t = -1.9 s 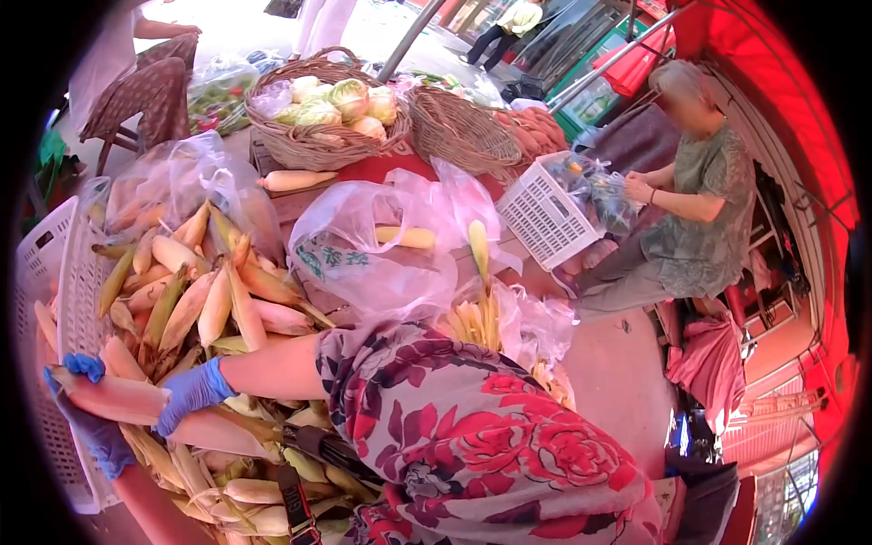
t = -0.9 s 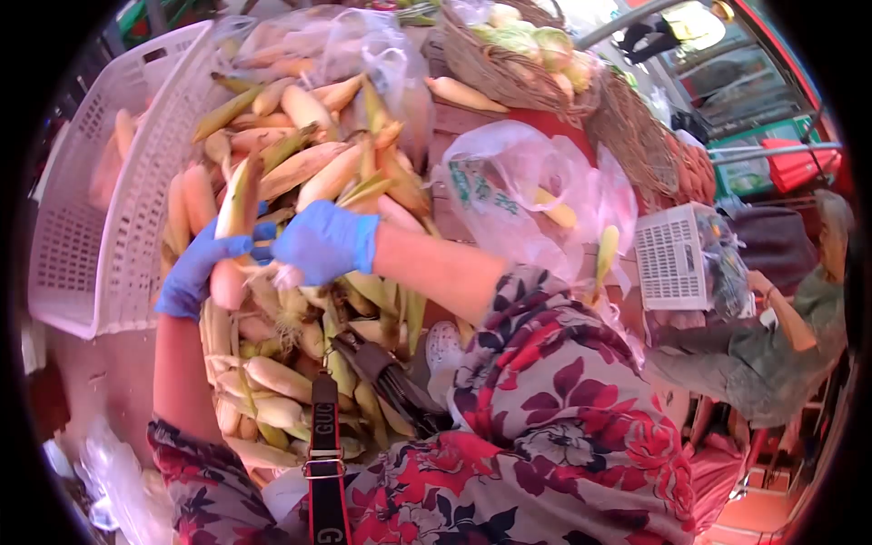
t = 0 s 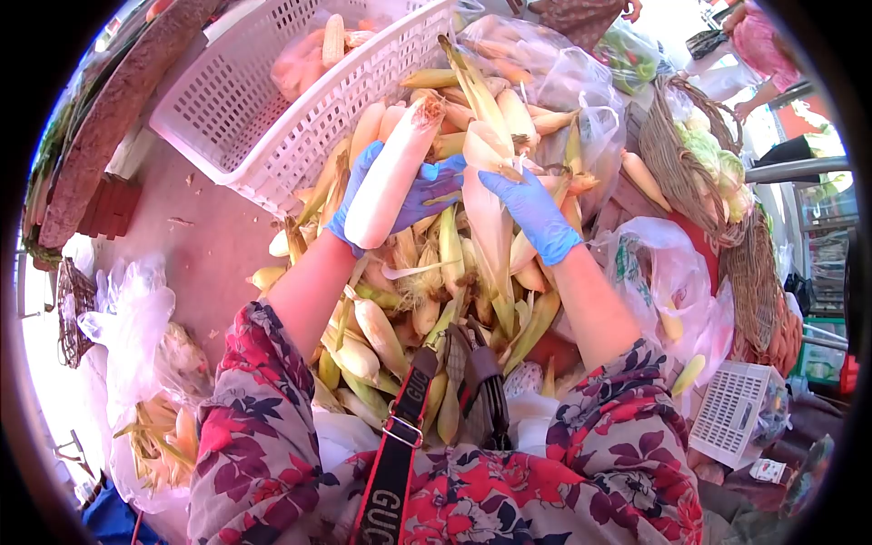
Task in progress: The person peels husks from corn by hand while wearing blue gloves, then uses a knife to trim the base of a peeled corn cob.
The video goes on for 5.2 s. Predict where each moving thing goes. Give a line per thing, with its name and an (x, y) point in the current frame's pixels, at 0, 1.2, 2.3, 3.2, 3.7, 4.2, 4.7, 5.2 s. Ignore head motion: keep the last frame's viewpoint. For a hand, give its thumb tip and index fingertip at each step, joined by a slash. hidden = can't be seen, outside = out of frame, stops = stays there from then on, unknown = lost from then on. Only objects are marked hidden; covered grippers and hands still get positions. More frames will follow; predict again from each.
ear of corn: (392, 170) (405, 165) (327, 192) (466, 104) (494, 155) (528, 191) (560, 229) (562, 225)
pale corn husk: (488, 191) (499, 205) (85, 423) hidden hidden hidden hidden hidden
left hand: (399, 145)/(444, 157) (390, 139)/(437, 149) (116, 418)/(102, 412) (457, 98)/(473, 92) (507, 163)/(513, 167) unknown
right hand: (484, 172)/(485, 162) (504, 182)/(508, 173) (318, 264)/(320, 202) (564, 294)/(566, 271) (633, 265)/(648, 255) unknown

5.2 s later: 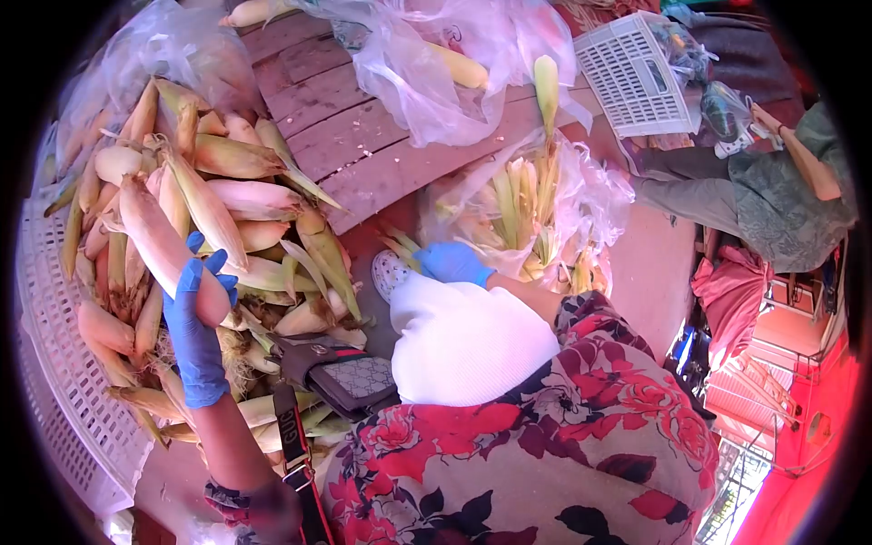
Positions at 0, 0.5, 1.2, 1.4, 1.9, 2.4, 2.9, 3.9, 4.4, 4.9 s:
ear of corn: (168, 248) (126, 276) (57, 358) (60, 340) (356, 340) (388, 407) (367, 381) outside outside outside
bunch of green corn husks: (405, 249) (426, 227) (508, 205) hidden hidden hidden hidden hidden hidden hidden
left hand: (194, 266)/(200, 243) (141, 284)/(153, 264) (62, 356)/(67, 331) (71, 341)/(78, 314) (332, 388)/(370, 378) (389, 426)/(400, 442) (367, 430)/(378, 422) outside outside outside
right hand: (431, 260)/(429, 253) (461, 229)/(459, 222) (521, 225)/(528, 220) (530, 237)/(538, 228) (549, 413)/(554, 395) (530, 477)/(537, 475) (518, 427)/(523, 425) (629, 274)/(620, 270) (585, 323)/(580, 322) (660, 466)/(628, 465)

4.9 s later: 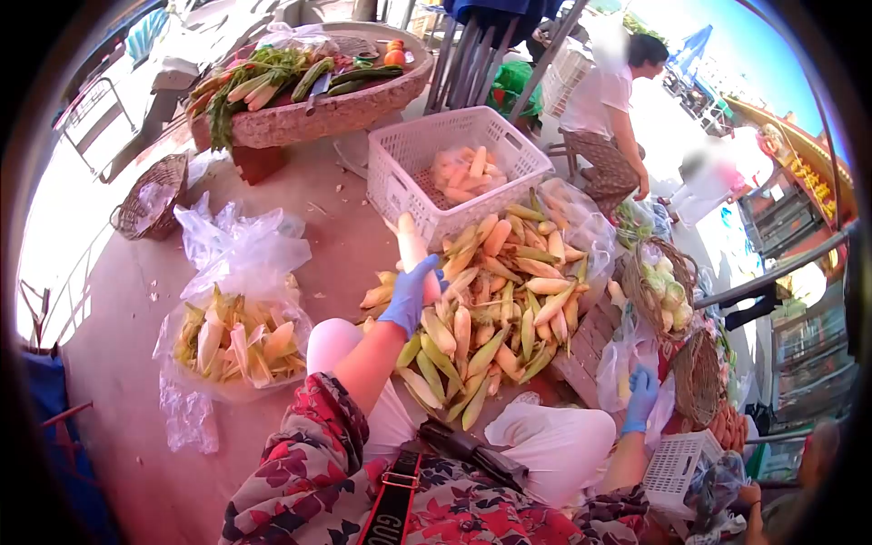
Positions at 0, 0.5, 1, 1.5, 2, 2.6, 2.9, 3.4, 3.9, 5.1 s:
ear of corn: (416, 256) (402, 208) (411, 211) (446, 231) (466, 240) (378, 212) (328, 216) (303, 222) (383, 194) (542, 390)
long knife with brown handle: (319, 87) (319, 87) (319, 87) (319, 87) (319, 87) (319, 87) (319, 87) (319, 88) (525, 203) (686, 437)
left hand: (433, 259)/(435, 266) (418, 215)/(420, 217) (424, 206)/(429, 213) (457, 226)/(458, 232) (475, 229)/(475, 237) (399, 206)/(399, 216) (346, 202)/(348, 213) (320, 211)/(320, 220) (404, 225)/(385, 213) (532, 422)/(528, 396)
right hand: (642, 378)/(637, 371) (535, 346)/(531, 344) (555, 349)/(550, 347) (588, 340)/(580, 340) (577, 334)/(569, 336) (491, 283)/(485, 288) (335, 112)/(338, 129) (334, 102)/(325, 104) (516, 260)/(508, 266) (652, 454)/(644, 457)

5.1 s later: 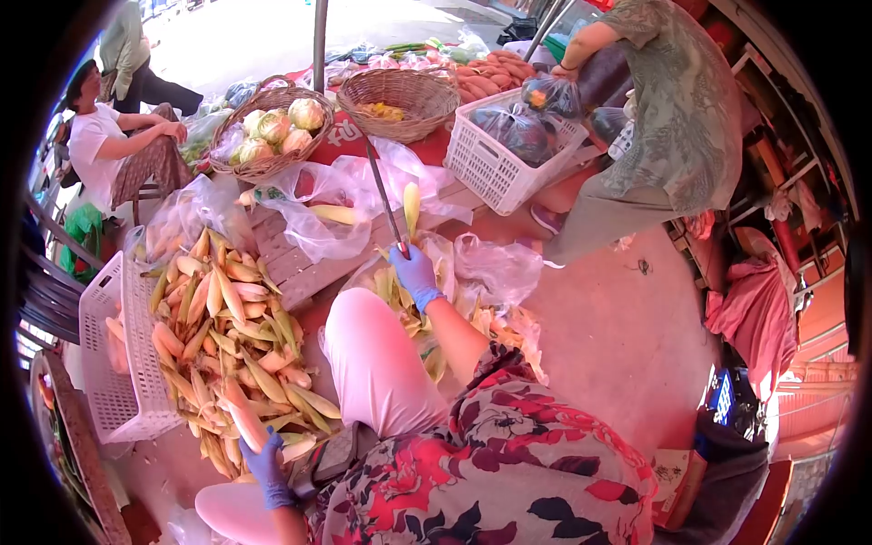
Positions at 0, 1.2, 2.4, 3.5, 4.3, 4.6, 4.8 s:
ear of corn: (245, 416) (275, 298) (287, 290) (218, 317) (285, 291) stops
long knife with brown handle: (384, 193) (340, 251) (285, 268) (237, 255) (286, 247) (270, 243) (279, 268)
left hand: (274, 437)/(253, 426) (286, 318)/(269, 312) (286, 307)/(276, 295) (220, 328)/(238, 312) (270, 297)/(278, 302) stops
right hand: (393, 248)/(396, 257) (360, 290)/(364, 298) (308, 286)/(319, 288) (249, 280)/(252, 276) (305, 278)/(313, 281) (295, 267)/(299, 279) (301, 285)/(314, 295)

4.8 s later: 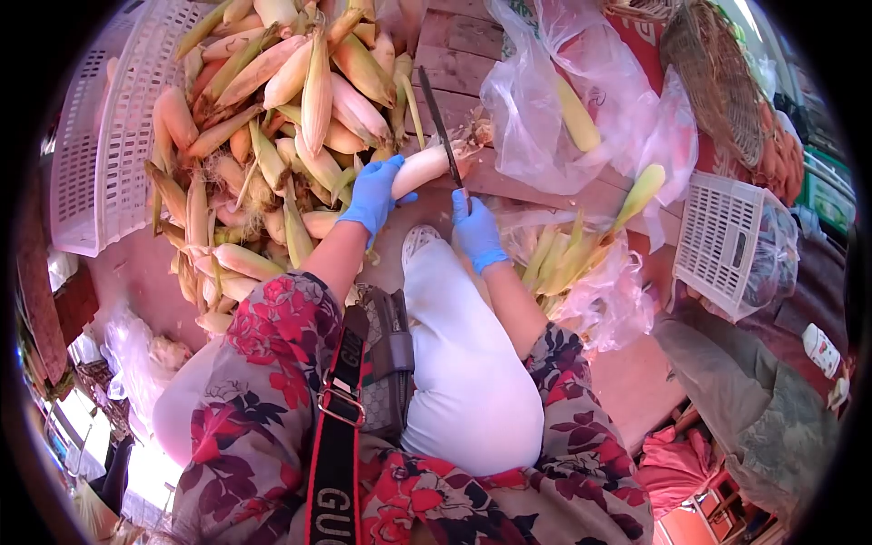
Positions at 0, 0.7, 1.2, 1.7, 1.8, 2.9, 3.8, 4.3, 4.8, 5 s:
ear of corn: (422, 168) (417, 170) (411, 166) (411, 176) (410, 175) (130, 378) (228, 522) (233, 522) (246, 522) (267, 533)
long knife with brown handle: (440, 129) (443, 122) (556, 114) hidden hidden hidden hidden hidden hidden hidden
corn tip piece: (480, 131) (480, 131) (480, 131) (480, 131) (480, 131) (578, 230) hidden hidden hidden hidden
corn tip piece: hidden hidden (529, 160) (548, 163) hidden hidden hidden hidden hidden hidden
left hand: (399, 154)/(400, 164) (387, 158)/(394, 167) (380, 163)/(389, 168) (375, 175)/(392, 181) (373, 176)/(391, 183) (131, 400)/(140, 369) (210, 531)/(224, 515) (246, 530)/(216, 490) (270, 518)/(239, 517) (290, 519)/(259, 511)
right hand: (458, 191)/(461, 208) (467, 182)/(468, 206) (564, 154)/(569, 171) (549, 169)/(560, 153) (543, 178)/(544, 153) (583, 214)/(577, 212) outside (203, 543)/(189, 521) (219, 532)/(210, 522) outside

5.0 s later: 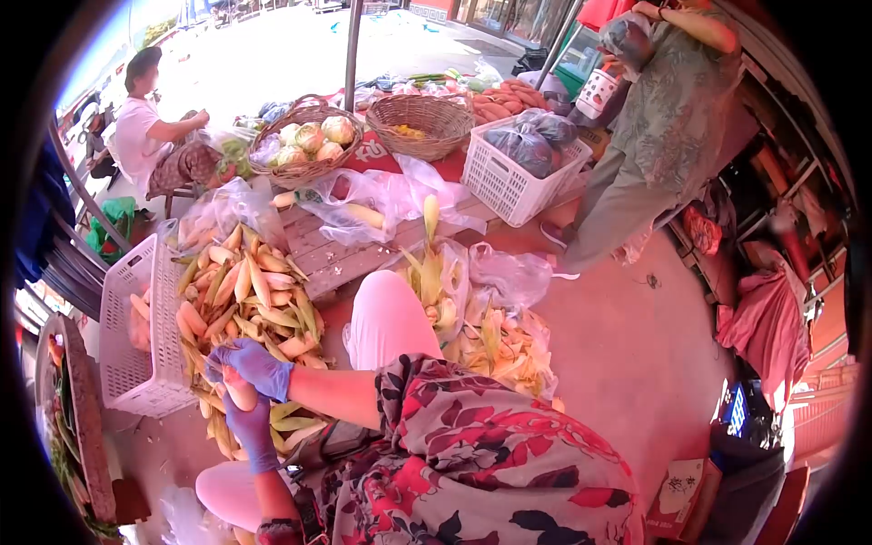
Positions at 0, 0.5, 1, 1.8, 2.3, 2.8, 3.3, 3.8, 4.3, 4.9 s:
ear of corn: (238, 388) (234, 358) (222, 380) (177, 404) (184, 397) (204, 404) (215, 391) (218, 378) (215, 376) (212, 362)
left hand: (259, 393)/(239, 384) (239, 369)/(221, 358) (221, 355)/(228, 350) (135, 397)/(148, 396) (159, 409)/(164, 378) (166, 408)/(182, 375) (185, 392)/(189, 376) (192, 384)/(197, 374) (190, 383)/(194, 372) (198, 375)/(194, 366)
right hand: (216, 349)/(214, 358) (240, 314)/(231, 322) (216, 352)/(213, 359) (196, 387)/(198, 375) (205, 418)/(205, 391) (234, 421)/(230, 412) (224, 409)/(215, 398) (225, 397)/(218, 384) (222, 389)/(213, 370) (227, 369)/(220, 365)

